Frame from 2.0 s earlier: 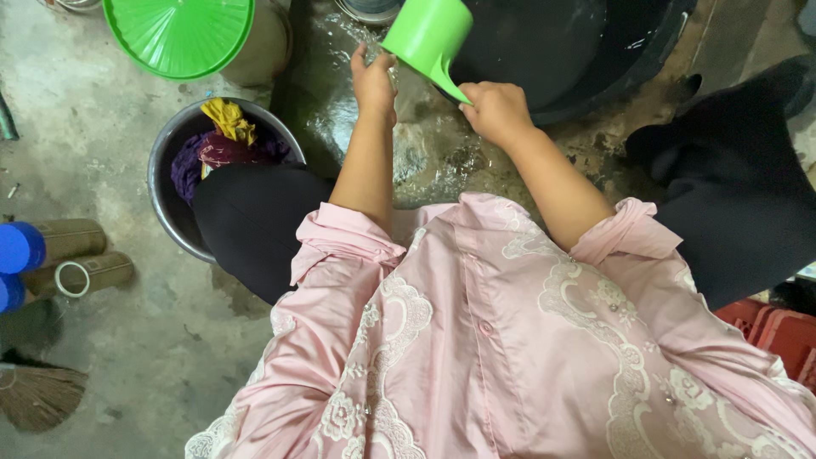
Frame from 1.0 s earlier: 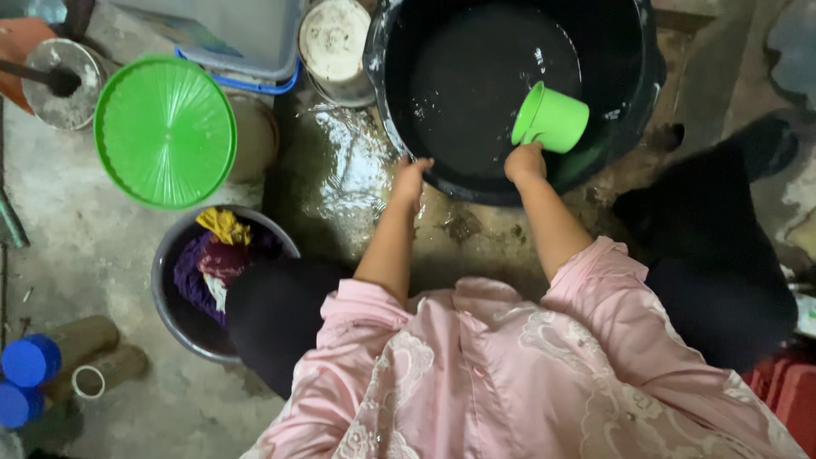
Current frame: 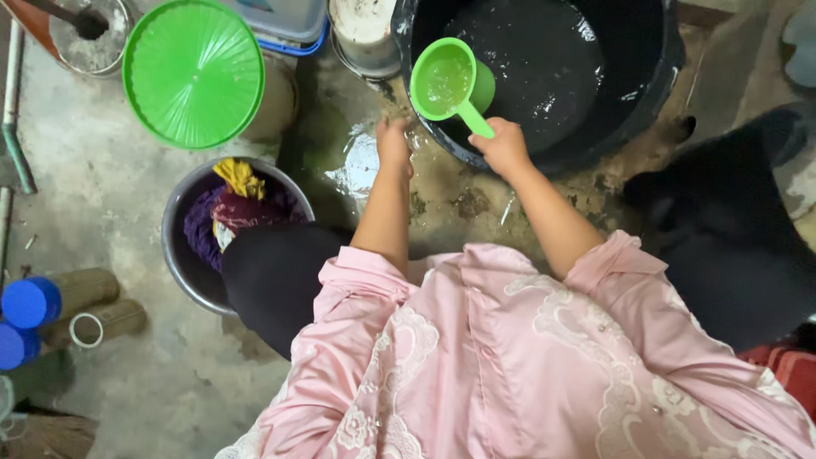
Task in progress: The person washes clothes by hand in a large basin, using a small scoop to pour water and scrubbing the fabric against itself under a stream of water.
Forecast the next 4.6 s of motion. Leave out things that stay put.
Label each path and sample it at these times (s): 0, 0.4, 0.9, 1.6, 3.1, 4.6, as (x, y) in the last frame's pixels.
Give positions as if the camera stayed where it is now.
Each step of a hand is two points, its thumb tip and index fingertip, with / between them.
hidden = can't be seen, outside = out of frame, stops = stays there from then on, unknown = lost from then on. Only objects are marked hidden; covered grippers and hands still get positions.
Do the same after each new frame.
green plastic water scoop: (453, 83) (446, 105) (445, 102) (424, 109) (473, 100) (436, 94)
left hand: (406, 121)/(386, 114) (392, 128)/(368, 119) (389, 129)/(362, 119) (386, 130)/(358, 125) (427, 135)/(412, 130) (380, 122)/(357, 119)
right hand: (471, 137)/(477, 132) (465, 160)/(473, 152) (469, 161)/(481, 155) (467, 170)/(471, 168) (488, 132)/(490, 136) (464, 153)/(466, 143)

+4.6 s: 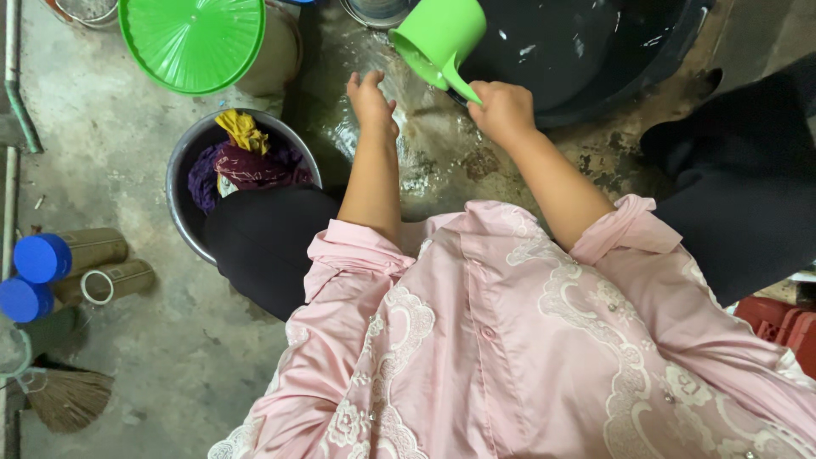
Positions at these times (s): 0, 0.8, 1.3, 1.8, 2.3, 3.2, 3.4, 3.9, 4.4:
green plastic water scoop: (439, 37) (538, 20) (500, 62) (457, 15) (453, 31) (413, 23) (390, 29) (572, 64) (512, 2)
left hand: (378, 73)/(355, 71) (413, 76)/(392, 72) (424, 82)/(403, 77) (393, 80)/(372, 77) (387, 76)/(363, 73) (389, 78)/(365, 76) (390, 80)/(365, 80) (452, 99)/(427, 83) (480, 97)/(444, 88)
right hand: (469, 105)/(471, 92) (515, 79)/(526, 71) (492, 99)/(496, 93) (491, 77)/(486, 62) (478, 91)/(479, 74) (456, 102)/(450, 89) (451, 110)/(443, 94) (533, 81)/(543, 84) (491, 57)/(497, 48)

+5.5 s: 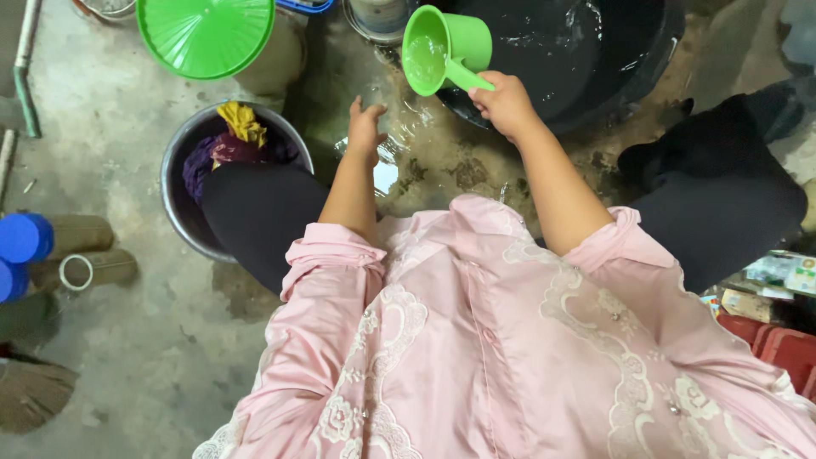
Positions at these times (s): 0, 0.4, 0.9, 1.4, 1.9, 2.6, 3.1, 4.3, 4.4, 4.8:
green plastic water scoop: (446, 50) (449, 65) (450, 64) (432, 73) (539, 61) (585, 41) (585, 54) (465, 21) (443, 47) (442, 42)
large black plastic basin: (548, 36) (548, 36) (548, 36) (548, 36) (548, 36) (548, 36) (555, 1) (539, 39) stops
left hand: (382, 108)/(358, 96) (394, 107)/(370, 91) (391, 109)/(366, 93) (389, 117)/(366, 103) (422, 110)/(423, 110) (474, 81)/(468, 86) (473, 53)/(467, 63) (463, 134)/(460, 139) (460, 132)/(459, 138) (413, 129)/(405, 137)
right hand: (472, 93)/(467, 87) (466, 109)/(468, 103) (465, 115)/(466, 106) (464, 143)/(459, 128) (528, 112)/(529, 105) (553, 90)/(556, 91) (556, 51)/(555, 48) (490, 80)/(491, 69) (464, 98)/(468, 86) (441, 99)/(451, 88)

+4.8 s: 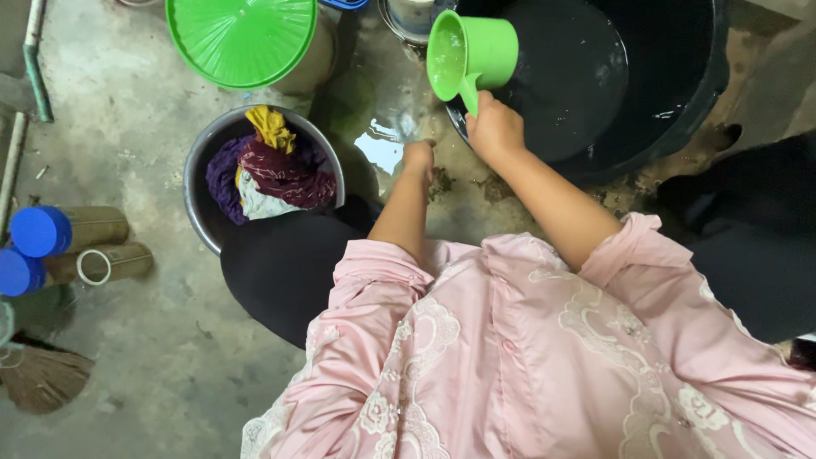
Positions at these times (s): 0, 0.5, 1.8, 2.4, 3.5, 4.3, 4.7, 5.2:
green plastic water scoop: (472, 55) (462, 38) (612, 82) (576, 104) (581, 42) (473, 70) stops
large black plastic basin: (580, 61) (580, 61) (580, 61) (610, 20) (588, 51) (589, 77) stops
left hand: (433, 138)/(423, 144) (426, 133)/(407, 139) (489, 120)/(490, 136) (519, 78)/(511, 92) (486, 123)/(475, 128) (387, 137)/(379, 134) (382, 125)/(362, 120) (390, 113)/(371, 102)
right hand: (468, 114)/(479, 103) (462, 100)/(472, 92) (586, 112)/(598, 111) (598, 51)/(597, 61) (572, 99)/(578, 108) (487, 126)/(506, 125) stops

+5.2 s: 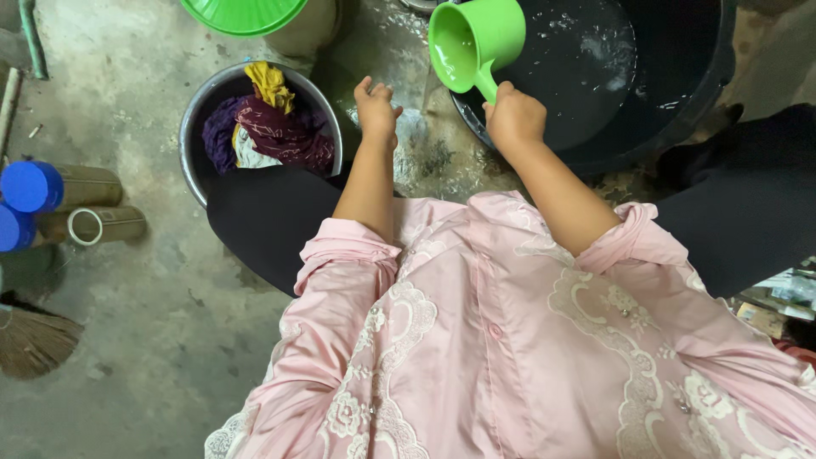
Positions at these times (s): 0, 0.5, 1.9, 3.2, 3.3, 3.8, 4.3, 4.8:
green plastic water scoop: (476, 42) (462, 38) (549, 49) (590, 84) (598, 85) outside outside (472, 46)
large black plastic basin: (587, 55) (587, 55) (587, 55) outside outside (646, 2) (580, 49) (573, 41)
left hand: (387, 88)/(369, 77) (381, 94)/(362, 86) (471, 135)/(472, 136) (556, 108)/(554, 86) (567, 104)/(568, 77) (514, 65)/(499, 46) (479, 100)/(448, 84) (462, 147)/(450, 132)
right hand: (485, 105)/(503, 101) (479, 107)/(493, 103) (531, 108)/(540, 113) (605, 65)/(609, 65) (613, 58)/(619, 59) (655, 2)/(659, 13) (547, 65)/(561, 66) (480, 111)/(498, 106)

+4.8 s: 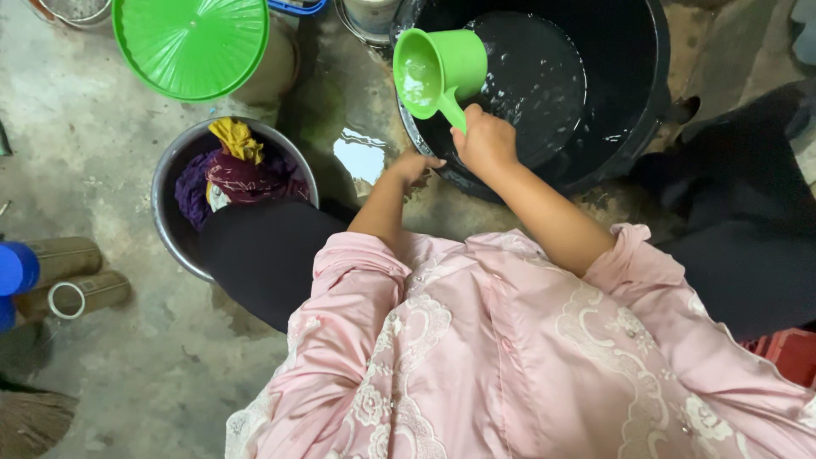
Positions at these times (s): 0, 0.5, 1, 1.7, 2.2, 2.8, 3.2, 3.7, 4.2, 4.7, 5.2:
green plastic water scoop: (439, 71) (424, 34) (389, 14) (485, 14) (582, 16) (583, 71) (501, 105) (509, 40) (451, 48) (444, 41) (435, 22)
large black plastic basin: (529, 77) (529, 77) (529, 77) (529, 77) (540, 43) (584, 48) (571, 66) (518, 64) (547, 60) stops
left hand: (441, 164)/(428, 151) (448, 157)/(419, 136) (442, 151)/(420, 134) (433, 141)/(415, 141) (451, 31)/outside (467, 19)/outside (474, 10)/outside (426, 81)/(387, 54) (467, 148)/(454, 125) (461, 157)/(450, 135) (457, 140)/(440, 118)
right hand: (454, 130)/(470, 124) (437, 95)/(446, 89) (425, 84)/(425, 81) (485, 91)/(497, 82) (597, 80)/(596, 68) (578, 112)/(578, 124) (515, 146)/(518, 143) (522, 107)/(524, 101) (475, 107)/(480, 104) (448, 95)/(464, 89) (442, 83)/(453, 75)

